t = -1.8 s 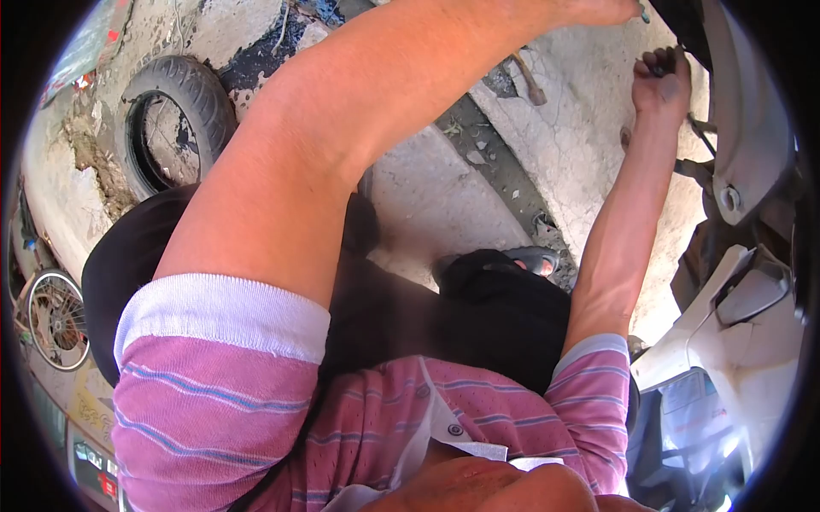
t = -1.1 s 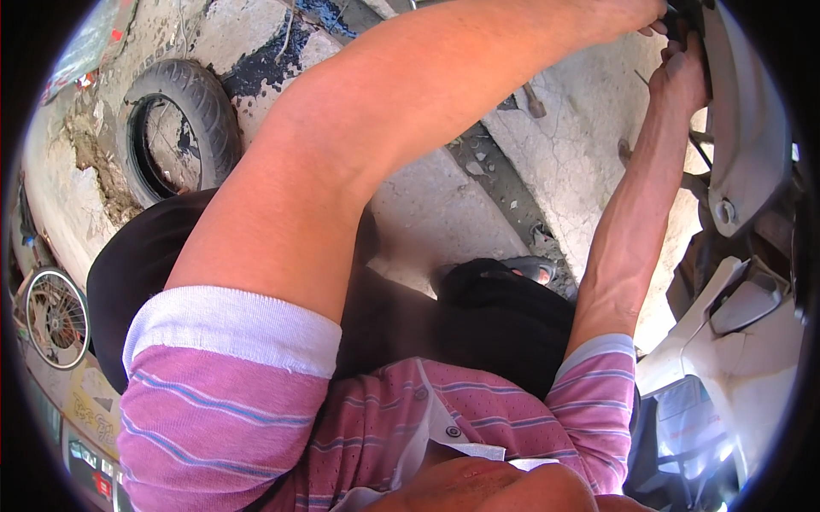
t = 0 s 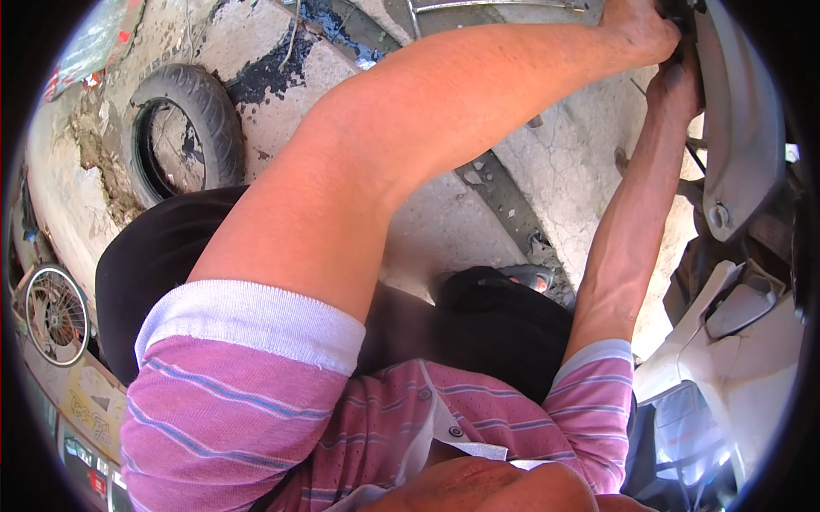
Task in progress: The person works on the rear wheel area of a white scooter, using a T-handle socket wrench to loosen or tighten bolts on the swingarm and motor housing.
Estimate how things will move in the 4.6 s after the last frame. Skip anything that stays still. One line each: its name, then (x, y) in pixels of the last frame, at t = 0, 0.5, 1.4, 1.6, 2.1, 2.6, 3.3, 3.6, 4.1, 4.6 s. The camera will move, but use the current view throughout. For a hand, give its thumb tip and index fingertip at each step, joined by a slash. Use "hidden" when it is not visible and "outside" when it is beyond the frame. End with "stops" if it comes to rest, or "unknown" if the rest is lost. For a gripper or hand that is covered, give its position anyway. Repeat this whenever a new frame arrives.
left hand: (667, 19)/(664, 10) (651, 11)/(642, 7) (657, 17)/(654, 23) (656, 15)/(648, 20) (643, 10)/(634, 11) (659, 20)/(654, 26) (649, 13)/(644, 13) (640, 8)/(633, 4) (637, 9)/(629, 2) (633, 4)/outside
right hand: (685, 34)/(694, 24) (659, 30)/(661, 24) (643, 47)/(640, 27) (651, 43)/(647, 26) (651, 23)/(642, 9) (663, 37)/(658, 22) (657, 28)/(649, 10) (642, 18)/outside (646, 17)/outside (654, 22)/(640, 3)

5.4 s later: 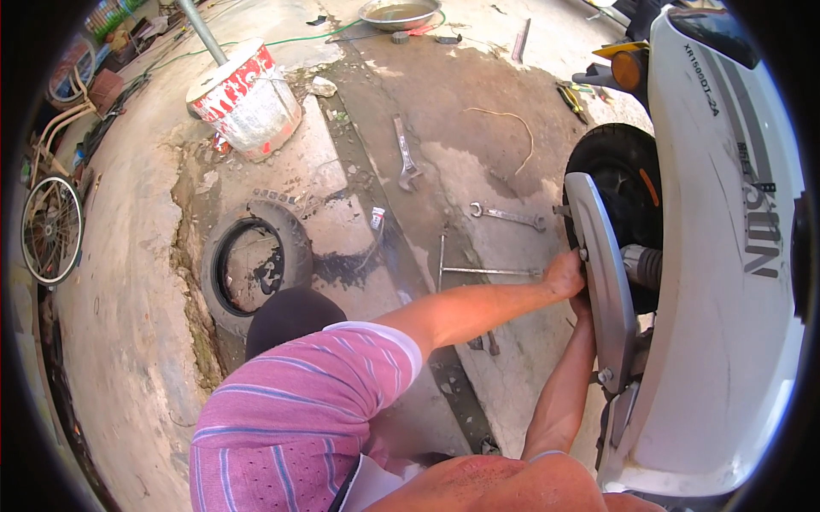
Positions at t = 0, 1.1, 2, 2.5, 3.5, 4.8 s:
left hand: (579, 271)/(579, 261) (471, 68)/(461, 72) (584, 281)/(584, 285) (577, 269)/(577, 279) (578, 273)/(578, 264) (574, 267)/(572, 266)

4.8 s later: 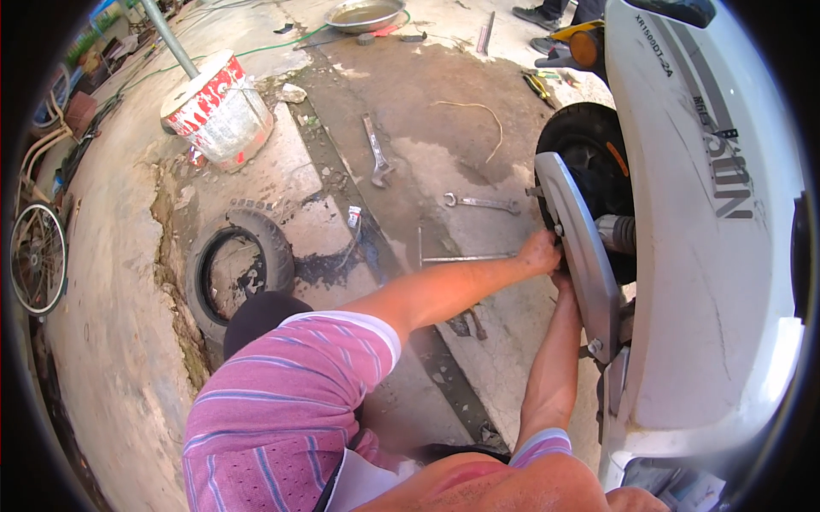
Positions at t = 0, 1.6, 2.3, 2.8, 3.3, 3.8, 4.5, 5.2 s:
left hand: (558, 250)/(557, 250) (565, 256)/(565, 258) (561, 258)/(559, 257) (557, 254)/(556, 253) (568, 247)/(570, 256) (564, 254)/(562, 252) (559, 244)/(556, 243) (569, 261)/(568, 268)
right hand: (580, 247)/(571, 240) (578, 252)/(571, 243) (579, 254)/(572, 243) (588, 249)/(575, 246) (591, 251)/(577, 249) (591, 251)/(575, 251) (583, 240)/(565, 243) (581, 270)/(563, 267)

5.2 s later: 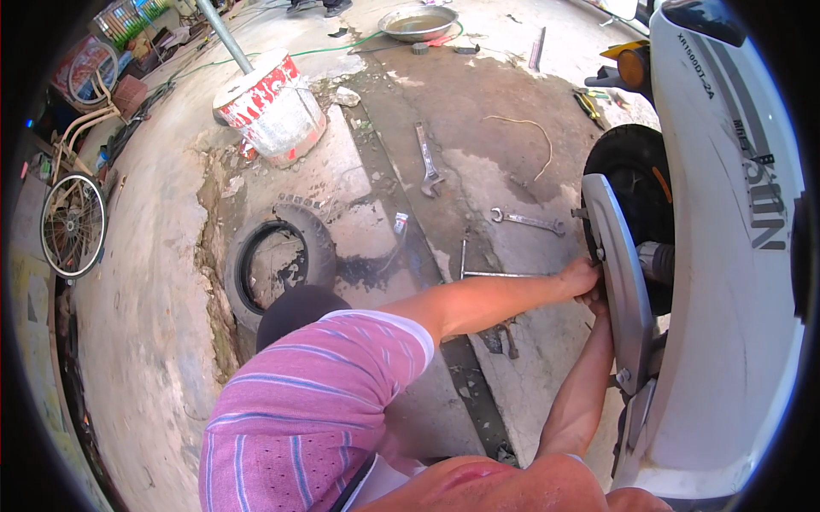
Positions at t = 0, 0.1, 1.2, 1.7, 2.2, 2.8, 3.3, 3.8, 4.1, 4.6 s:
left hand: (601, 279)/(599, 286) (603, 275)/(602, 284) (602, 274)/(600, 282) (585, 260)/(585, 268) (592, 254)/(587, 257) (590, 261)/(590, 268) (589, 256)/(586, 262) (605, 277)/(606, 287) (598, 262)/(597, 267) (606, 279)/(607, 289)
right hand: (613, 289)/(595, 285) (614, 281)/(601, 281) (610, 283)/(596, 285) (611, 260)/(596, 252) (616, 261)/(602, 258) (606, 257)/(596, 249) (613, 256)/(601, 249) (617, 287)/(605, 280) (622, 264)/(607, 255) (617, 285)/(605, 279)

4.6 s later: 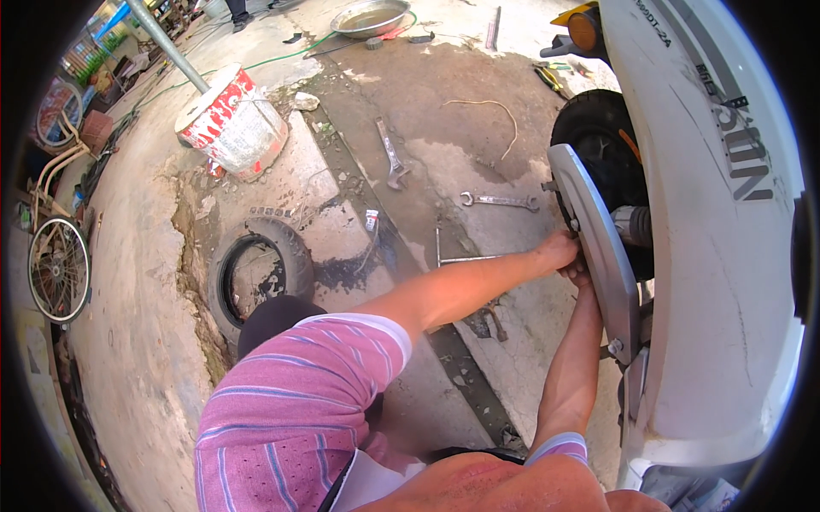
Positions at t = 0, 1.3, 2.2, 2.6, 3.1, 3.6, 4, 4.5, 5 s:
T-handle socket wrench: (471, 259) (471, 259) (446, 260) (452, 264) (458, 259) (466, 259) (465, 259) (473, 264) (484, 259)
left hand: (581, 249)/(584, 258) (451, 218)/(443, 210) (463, 252)/(462, 260) (458, 272)/(463, 277) (469, 270)/(481, 275) (477, 266)/(491, 274) (479, 267)/(491, 272) (484, 271)/(498, 281) (475, 292)/(487, 274)
right hand: (593, 253)/(581, 249) (579, 246)/(583, 236) (573, 249)/(577, 236) stops

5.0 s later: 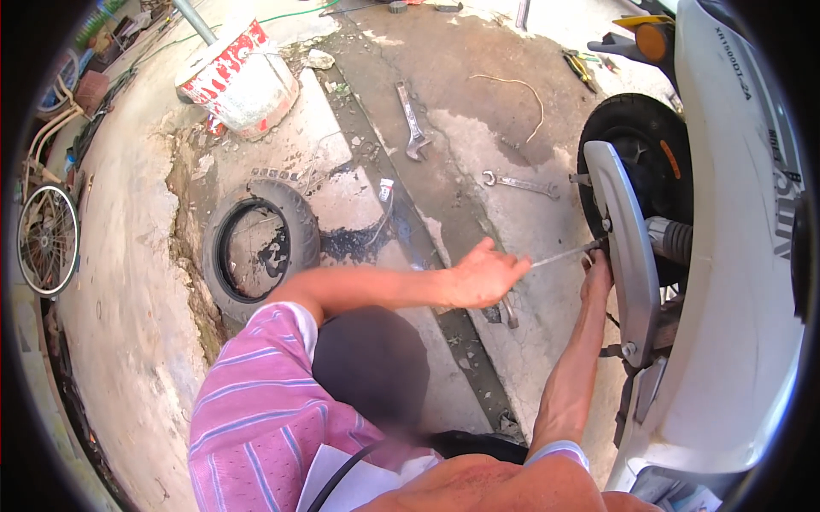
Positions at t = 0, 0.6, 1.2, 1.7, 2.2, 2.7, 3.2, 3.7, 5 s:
left hand: (507, 282)/(521, 265) (499, 287)/(531, 259) (515, 256)/(530, 258) (504, 286)/(531, 270) (478, 274)/(472, 254) (506, 282)/(522, 263) (499, 285)/(529, 267) (483, 258)/(486, 256) (492, 293)/(511, 264)

